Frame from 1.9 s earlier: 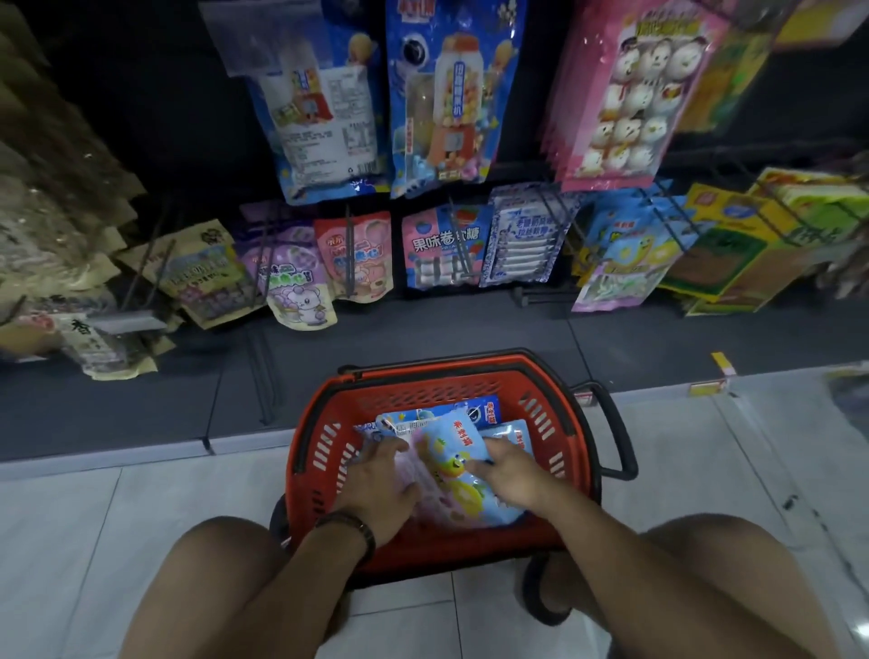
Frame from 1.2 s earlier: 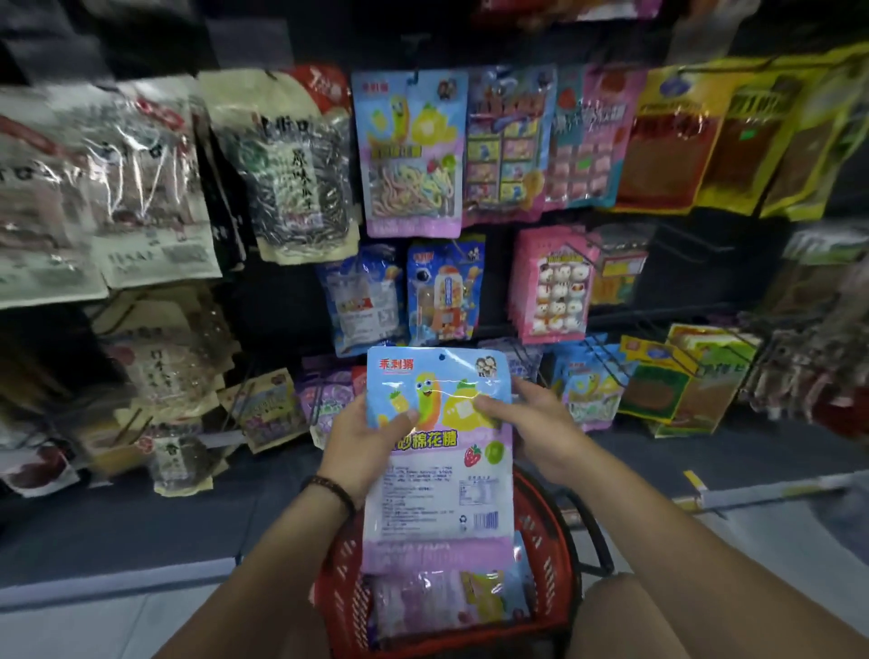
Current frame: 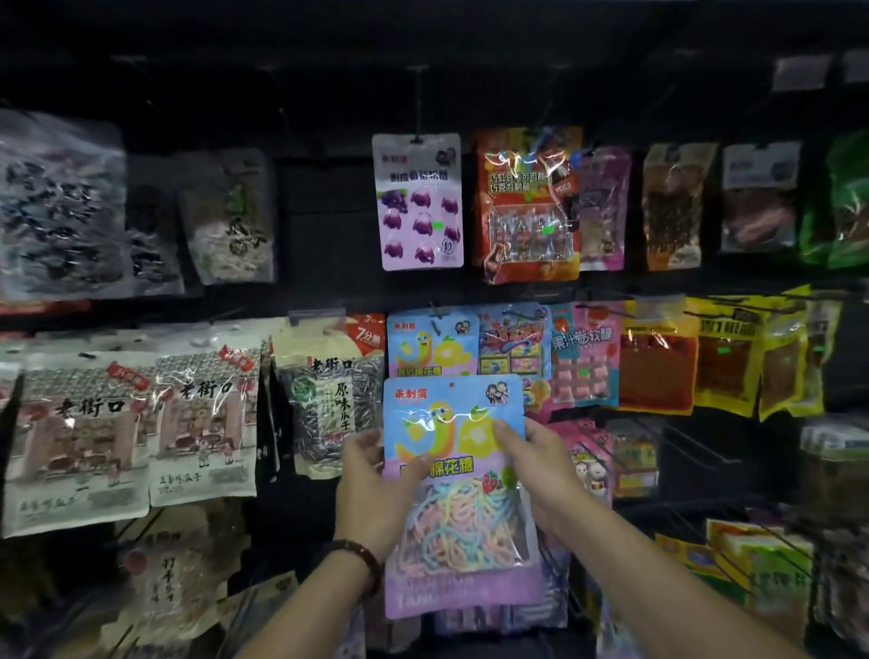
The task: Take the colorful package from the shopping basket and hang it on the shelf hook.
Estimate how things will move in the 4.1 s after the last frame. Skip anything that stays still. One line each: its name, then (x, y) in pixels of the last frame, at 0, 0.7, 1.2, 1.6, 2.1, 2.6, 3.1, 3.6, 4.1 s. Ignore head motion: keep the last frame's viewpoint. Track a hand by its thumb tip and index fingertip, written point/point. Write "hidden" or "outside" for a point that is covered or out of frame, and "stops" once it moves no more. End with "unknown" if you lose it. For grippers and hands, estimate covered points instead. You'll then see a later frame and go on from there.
blue and pink marshmallow rope bag: (458, 495) (446, 420) (447, 407) (442, 399) (443, 406) stops
left hand: (429, 455)/(390, 434) (455, 458)/(427, 386) (468, 440)/(433, 373) (462, 444)/(419, 384) outside outside outside outside outside
right hand: (498, 424)/(484, 426) (475, 358)/(467, 374) (478, 352)/(470, 368) (482, 375)/(490, 380) outside outside outside outside outside

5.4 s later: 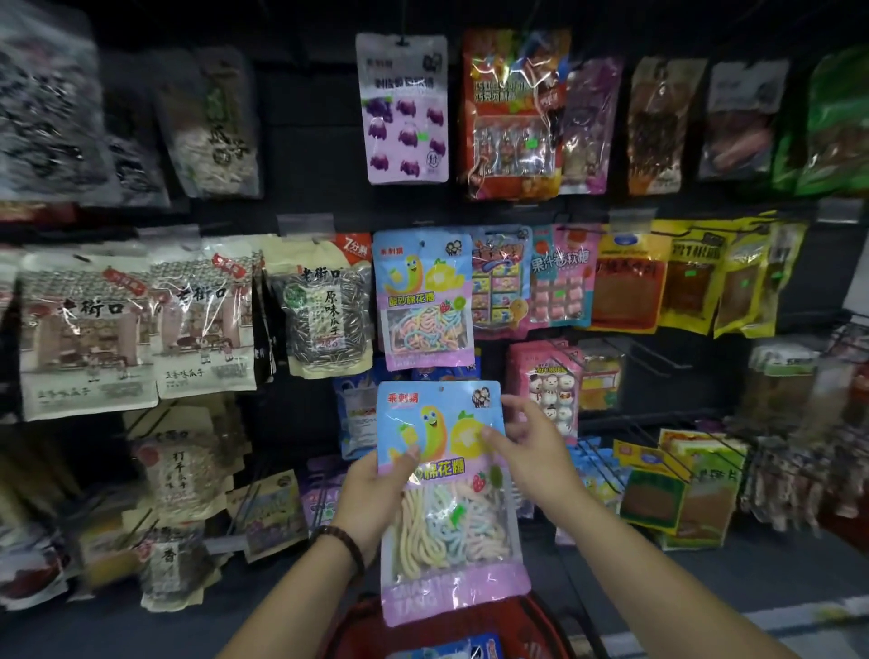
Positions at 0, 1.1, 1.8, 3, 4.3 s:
blue and pink marshmallow rope bag: (448, 500) (435, 327) (427, 317) hidden (425, 302)
left hand: (418, 448)/(422, 446) (426, 338)/(406, 271) (427, 340)/(404, 278) outside (443, 621)/(439, 622)
right hand: (480, 427)/(494, 398) (462, 288)/(479, 248) (445, 317)/(471, 262) outside (452, 596)/(440, 554)

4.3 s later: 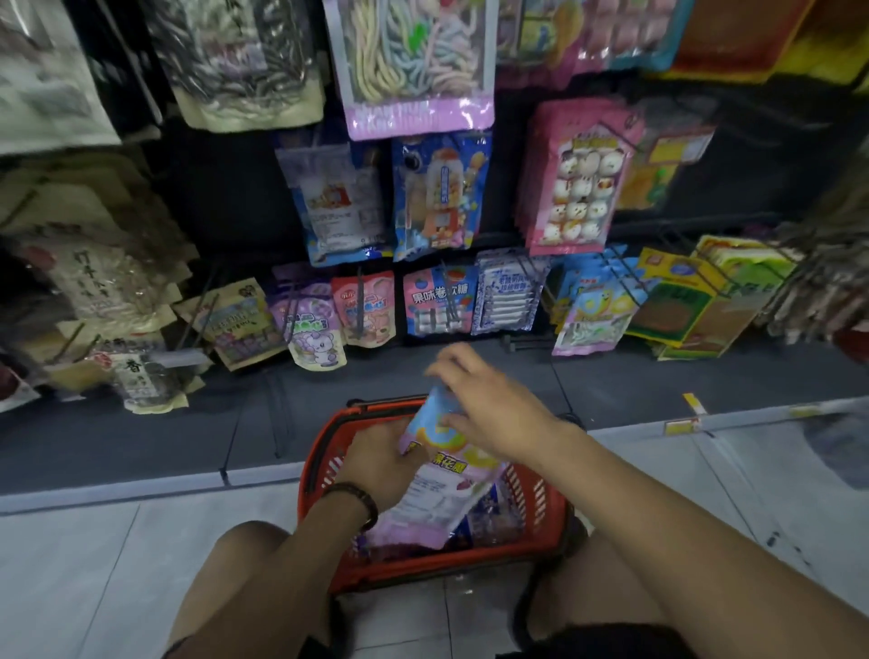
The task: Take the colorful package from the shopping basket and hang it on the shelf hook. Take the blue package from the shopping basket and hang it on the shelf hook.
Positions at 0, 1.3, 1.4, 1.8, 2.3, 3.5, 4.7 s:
blue and pink marshmallow rope bag: (434, 473) (435, 297) (430, 301) (432, 254) (437, 61) (413, 38) hidden
left hand: (433, 442)/(429, 440) (471, 281)/(432, 242) (422, 258)/(409, 225) (372, 161)/(380, 155) (406, 67)/outside (389, 84)/outside (384, 461)/(396, 459)
right hand: (445, 420)/(430, 376) (434, 236)/(413, 251) (429, 227)/(399, 238) (477, 186)/(522, 40) outside (478, 82)/outside (450, 512)/(463, 507)

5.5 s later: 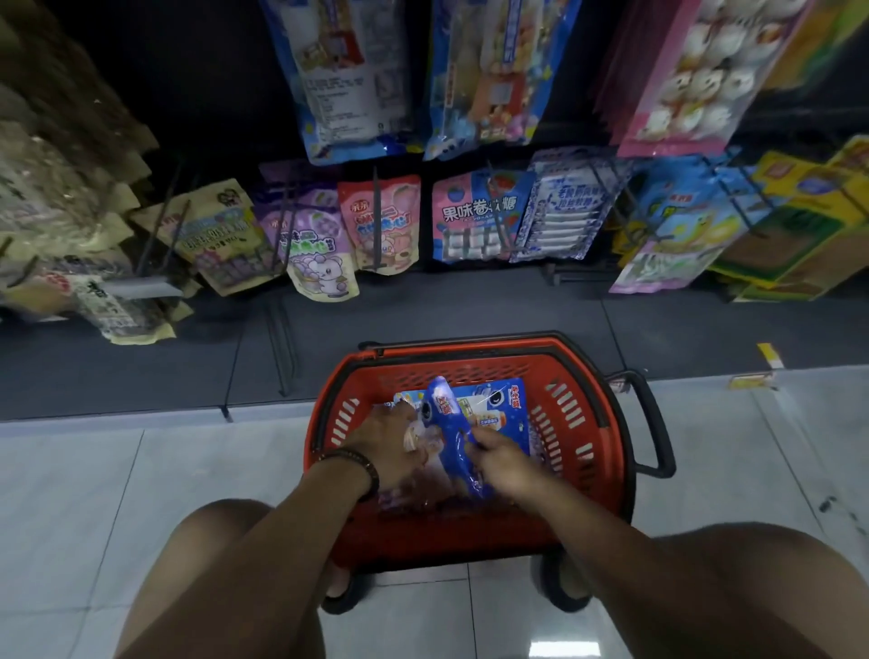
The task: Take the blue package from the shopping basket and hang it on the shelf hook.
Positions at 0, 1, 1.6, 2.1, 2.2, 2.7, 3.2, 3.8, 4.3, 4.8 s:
blue candy machine package: (437, 451) (510, 454) (529, 404) (540, 245) (540, 204) (541, 147) (529, 133) (515, 96) (511, 79) (521, 68)
left hand: (428, 453)/(419, 417) (545, 498)/(480, 429) (491, 352)/(496, 326) (556, 257)/(475, 76) (555, 216)/(523, 54) (550, 185)/(545, 53) (533, 193)/(521, 45) (522, 136)/(502, 13) (508, 165)/(492, 38) (426, 442)/(435, 431)
right hand: (473, 451)/(463, 446) (596, 417)/(596, 414) (629, 365)/(687, 255) (620, 195)/(705, 70) (615, 151)/(707, 18) (612, 100)/outside (599, 91)/outside (555, 151)/(605, 54) (536, 229)/(542, 185) (527, 429)/(533, 439)

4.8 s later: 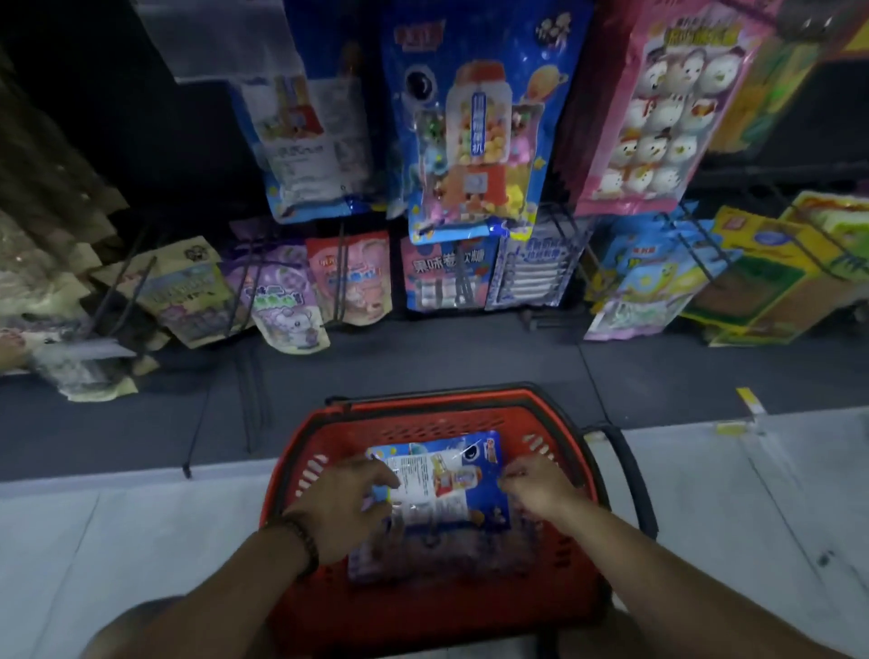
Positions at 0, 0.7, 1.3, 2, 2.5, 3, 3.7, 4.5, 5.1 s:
blue candy machine package: (437, 482) (420, 493) (426, 465) (428, 391) (421, 397) (487, 315) (499, 191) (473, 157) (473, 166)
left hand: (386, 509)/(396, 496) (393, 499)/(394, 483) (408, 465)/(408, 435) (412, 436)/(352, 379) (406, 396)/(405, 363) (473, 374)/(452, 328) (463, 266)/(454, 220) (449, 203)/(426, 173) (416, 316)/(398, 286)
right hand: (500, 487)/(507, 498) (468, 489)/(469, 488) (452, 398)/(450, 414) (458, 362)/(455, 358) (472, 370)/(504, 318) (532, 346)/(526, 340) (553, 253)/(562, 214) (505, 250)/(547, 179) (484, 346)/(482, 344)

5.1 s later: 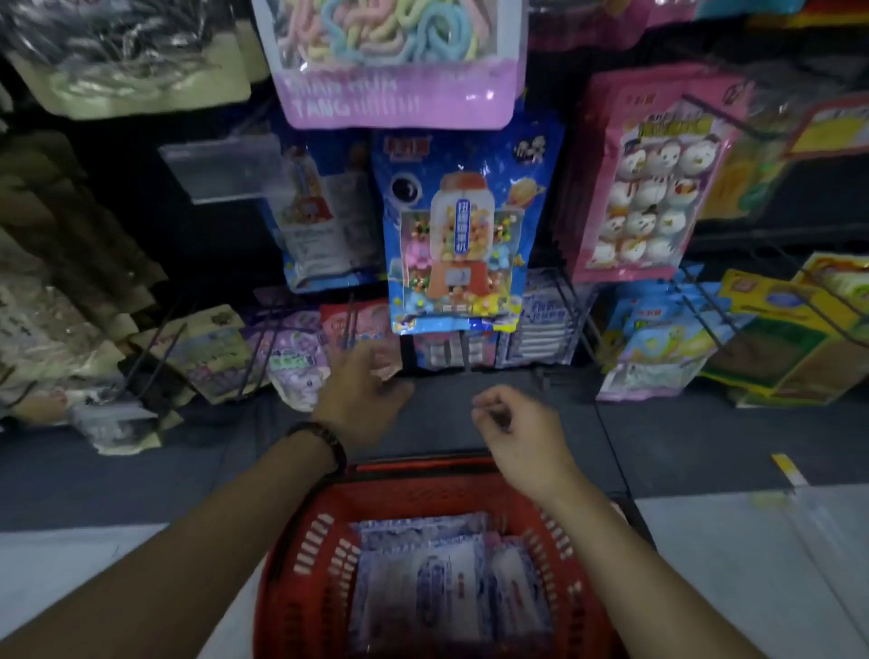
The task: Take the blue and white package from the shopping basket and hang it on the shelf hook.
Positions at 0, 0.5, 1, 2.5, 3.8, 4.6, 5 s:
blue and white yogurt candy package: (424, 595) (418, 585) (403, 577) (467, 487) (600, 405) (591, 395) (583, 372)
left hand: (410, 384)/(394, 355) (392, 587)/(392, 578) (401, 560)/(399, 541) (541, 577)/(462, 464) (568, 395)/(569, 417) (558, 362)/(545, 367) (553, 328)/(522, 346)
right hand: (478, 413)/(476, 411) (468, 585)/(482, 591) (443, 594)/(455, 596) (471, 480)/(480, 474) (639, 385)/(648, 376) (613, 384)/(639, 354) (586, 386)/(607, 362)

